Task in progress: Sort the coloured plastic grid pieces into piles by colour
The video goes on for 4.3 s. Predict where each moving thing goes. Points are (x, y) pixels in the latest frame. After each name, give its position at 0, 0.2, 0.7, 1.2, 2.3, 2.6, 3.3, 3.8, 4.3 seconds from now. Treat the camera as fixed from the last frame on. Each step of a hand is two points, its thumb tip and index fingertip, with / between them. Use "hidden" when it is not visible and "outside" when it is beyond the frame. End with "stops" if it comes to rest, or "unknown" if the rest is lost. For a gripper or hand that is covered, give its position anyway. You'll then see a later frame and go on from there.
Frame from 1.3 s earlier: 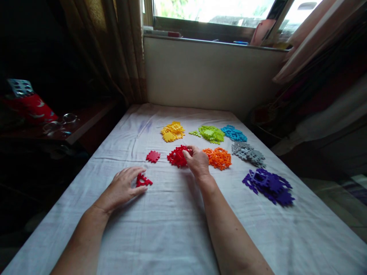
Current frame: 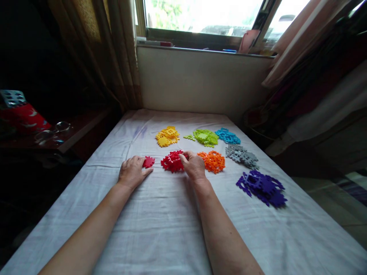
solid red square piece: (149, 162) (148, 159) (176, 155) hidden hidden hidden hidden hidden hidden
pile of purple pieces: (263, 188) (263, 188) (263, 188) (260, 185) (196, 177) (177, 177) (171, 184) stops
pile of red pieces: (173, 162) (173, 162) (173, 162) (173, 162) (173, 162) (165, 162) (155, 164) stops
pile of orange pieces: (213, 161) (213, 161) (213, 161) (213, 161) (202, 158) (177, 153) (173, 156) stops
pile of grey pieces: (242, 157) (242, 157) (242, 157) (242, 157) (242, 157) (242, 157) (213, 161) (198, 183) (198, 183)
pile of blue pieces: (228, 136) (228, 136) (228, 136) (228, 136) (228, 136) (228, 136) (228, 136) (223, 137) (181, 137)
pile of lime green pieces: (205, 137) (205, 137) (205, 137) (205, 137) (205, 137) (205, 137) (205, 137) (205, 137) (175, 140)
left hand: (150, 168)/(145, 162) (148, 163)/(143, 163) (171, 149)/(169, 156) (145, 164)/(145, 163) (140, 168)/(142, 165) (140, 169)/(142, 165) (138, 168)/(137, 165) (133, 171)/(132, 168) (135, 168)/(133, 165)
right hand: (180, 155)/(181, 157) (186, 154)/(185, 156) (195, 150)/(192, 153) (268, 170)/(264, 169) (225, 163)/(223, 159) (186, 156)/(187, 151) (214, 154)/(212, 150) (228, 130)/(229, 131) (177, 136)/(178, 132)

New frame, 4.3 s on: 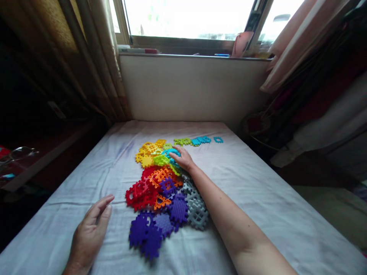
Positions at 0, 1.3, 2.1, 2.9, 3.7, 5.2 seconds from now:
pile of purple pieces: (158, 224) (158, 224) (138, 259) (138, 222) (123, 221) hidden
pile of red pieces: (142, 193) (142, 193) (131, 193) (134, 186) (127, 206) hidden
pile of orange pieces: (163, 180) (163, 180) (136, 175) (141, 176) hidden hidden
pile of grey pieces: (195, 205) (195, 205) (165, 178) hidden hidden hidden
pile of blue pieces: (172, 154) (147, 160) (145, 158) (145, 158) (145, 158) (149, 166)
pile of lime green pieces: (165, 160) (130, 170) (121, 168) (121, 168) (121, 168) (119, 172)
left hand: (109, 208)/(110, 200) (113, 207)/(116, 195) (131, 225)/(122, 195) (132, 218)/(132, 189) (125, 189)/(132, 180) (115, 182)/(118, 173)
right hand: (168, 155)/(169, 148) (149, 164)/(150, 155) (131, 195)/(136, 180) (134, 214)/(144, 179) (132, 187)/(143, 171) (129, 190)/(128, 187)

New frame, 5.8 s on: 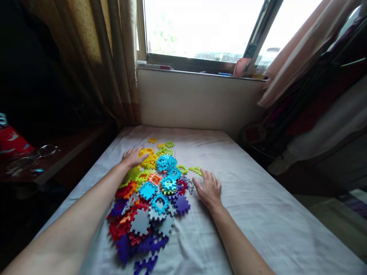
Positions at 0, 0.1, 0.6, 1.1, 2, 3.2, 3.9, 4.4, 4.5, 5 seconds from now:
pile of blue pieces: (165, 176) (165, 176) (166, 176) (165, 171) (167, 169) stops
pile of yellow pieces: (149, 158) (150, 158) (143, 172) (142, 169) stops
solid purple square piece: (182, 204) (182, 204) hidden hidden (180, 216) (223, 211) stops
purple grid piece: hidden hidden hidden hidden hidden hidden (165, 260) (216, 209) (224, 207) (237, 221)
left hand: (147, 155)/(143, 149) (150, 154)/(145, 150) (136, 188)/(135, 176) (149, 222)/(140, 195) (133, 238)/(133, 216) (144, 244)/(143, 219) (135, 236)/(131, 213) (136, 238)/(133, 214) (136, 238)/(133, 214) (116, 233)/(118, 216)
right hand: (194, 180)/(199, 171) (192, 181)/(197, 172) (177, 201)/(181, 182) (169, 195)/(175, 179) (176, 219)/(179, 209) (172, 236)/(168, 225) (169, 256)/(169, 246) (208, 207)/(211, 204) (219, 204)/(223, 202) (178, 234)/(179, 232)

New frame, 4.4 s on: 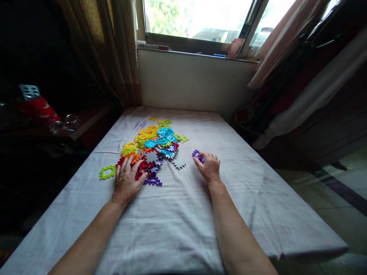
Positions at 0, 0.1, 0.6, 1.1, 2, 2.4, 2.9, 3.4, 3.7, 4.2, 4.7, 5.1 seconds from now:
purple grid piece: (198, 155) (205, 156) (210, 161) (210, 161) hidden hidden hidden hidden hidden hidden hidden hidden
purple triangular grid piece: (153, 182) (153, 182) (153, 182) (162, 175) (210, 158) (210, 158) (212, 159) hidden hidden hidden hidden hidden
solid purple square piece: hidden hidden hidden hidden (156, 167) (157, 170) (169, 170) (208, 161) (210, 159) (212, 162) hidden hidden
solid purple square piece: hidden hidden hidden hidden hidden (154, 162) (156, 166) (158, 170) (158, 170) (164, 172) (202, 151) (213, 161)
left hand: (144, 173)/(141, 161) (144, 172)/(141, 161) (131, 168)/(131, 161) (149, 175)/(152, 167) (160, 165)/(151, 159) (155, 165)/(149, 160) (168, 176)/(165, 164) (154, 177)/(151, 167) (154, 176)/(153, 168) (157, 178)/(161, 170) (158, 180)/(161, 171) (132, 167)/(130, 163)
right hand: (194, 158)/(197, 157) (203, 158)/(206, 157) (172, 170)/(173, 170) (169, 176)/(170, 174) (207, 156)/(205, 155) (206, 155)/(203, 155) (172, 168)/(170, 163) (210, 158)/(208, 155) (210, 156)/(208, 153) (165, 179)/(163, 169) (203, 158)/(204, 154) (218, 159)/(219, 158)

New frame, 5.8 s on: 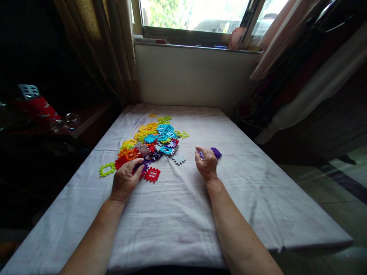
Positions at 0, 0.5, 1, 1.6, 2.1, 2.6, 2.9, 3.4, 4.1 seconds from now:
purple square window piece: (143, 167) (161, 166) (203, 144) (207, 150) (207, 151) (207, 150) (208, 149) hidden hidden
purple toothed piece: hidden hidden hidden hidden hidden (152, 158) (172, 158) (206, 152) (206, 153)
left hand: (143, 166)/(142, 161) (161, 165)/(158, 161) (148, 163)/(148, 159) (152, 155)/(155, 150) (155, 155)/(156, 151) (149, 153)/(148, 154) (169, 166)/(168, 165) (160, 160)/(159, 154) (141, 156)/(140, 158)
right hand: (197, 153)/(194, 149) (166, 168)/(164, 169) (206, 148)/(206, 148) (209, 151)/(209, 147) (206, 152)/(206, 148) (200, 151)/(197, 149) (178, 157)/(177, 155) (209, 149)/(208, 148) (214, 150)/(211, 149)

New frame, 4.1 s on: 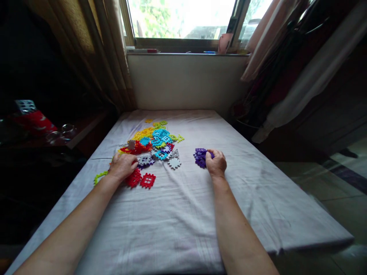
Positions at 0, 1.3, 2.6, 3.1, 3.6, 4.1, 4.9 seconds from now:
purple open frame piece: hidden (150, 162) (219, 150) (214, 154) (214, 157) hidden hidden
purple square window piece: hidden hidden (152, 163) (151, 160) (181, 154) (209, 155) (209, 155)
left hand: (136, 163)/(136, 164) (146, 167)/(145, 169) (151, 168)/(149, 167) (144, 162)/(145, 162) (161, 172)/(159, 162) (156, 166)/(155, 154) (158, 161)/(159, 161)
right hand: (208, 152)/(206, 151) (201, 154)/(197, 151) (224, 151)/(223, 150) (209, 150)/(208, 151) (188, 155)/(186, 154) (215, 152)/(216, 150) (186, 158)/(183, 150)

